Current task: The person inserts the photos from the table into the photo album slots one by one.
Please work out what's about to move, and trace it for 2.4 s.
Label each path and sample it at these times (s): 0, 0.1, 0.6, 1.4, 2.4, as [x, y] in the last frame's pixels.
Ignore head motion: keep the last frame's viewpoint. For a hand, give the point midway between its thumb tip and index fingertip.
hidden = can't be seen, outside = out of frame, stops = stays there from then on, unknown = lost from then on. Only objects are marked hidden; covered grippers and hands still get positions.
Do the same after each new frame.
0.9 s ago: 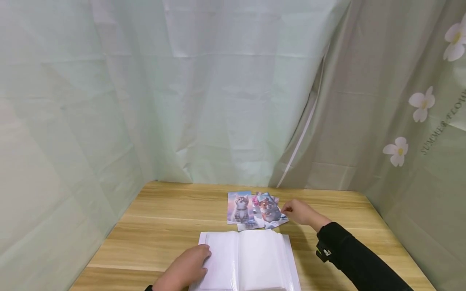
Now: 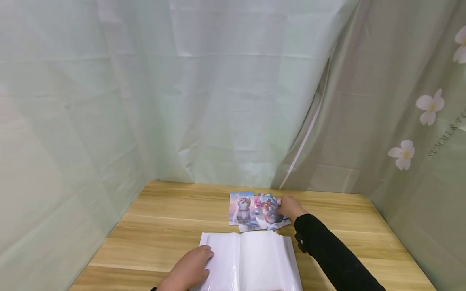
orange hamster photo: [271, 211] [271, 211] [271, 211] [280, 208] hidden
right hand: [272, 212] [271, 213] [270, 213] [283, 205] unknown

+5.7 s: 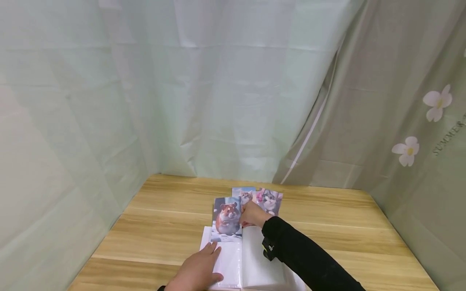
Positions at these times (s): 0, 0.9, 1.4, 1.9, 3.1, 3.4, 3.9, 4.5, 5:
orange hamster photo: [227, 218] [227, 220] [227, 226] [226, 233] [226, 239] [226, 241] [225, 250] stops
right hand: [233, 220] [227, 201] [228, 206] [227, 214] [219, 217] [219, 219] [218, 226] [217, 229] [217, 230]

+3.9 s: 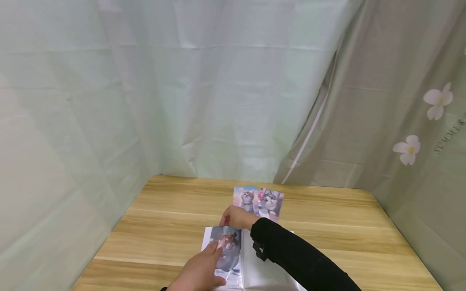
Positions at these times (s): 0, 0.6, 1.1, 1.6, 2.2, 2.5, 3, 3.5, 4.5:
gray-and-white cat photo in pink tones: [271, 203] [271, 203] [271, 203] [271, 203] [269, 204] [269, 204] [269, 204] [270, 203] [290, 195]
right hand: [219, 226] [218, 230] [218, 231] [225, 217] [260, 195] [269, 195] [269, 201] [274, 195] [296, 182]

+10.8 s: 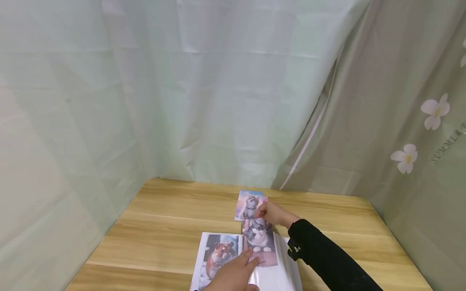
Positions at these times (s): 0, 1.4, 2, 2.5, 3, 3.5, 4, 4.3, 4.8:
gray-and-white cat photo in pink tones: [259, 242] [260, 253] [261, 256] [261, 260] [261, 261] [261, 260] [262, 256] [258, 248] hidden
left hand: [252, 276] [252, 275] [252, 274] [252, 274] [252, 274] [255, 279] [258, 277] [260, 270] unknown
right hand: [253, 220] [253, 227] [252, 230] [253, 234] [252, 233] [253, 228] [257, 217] [260, 214] unknown

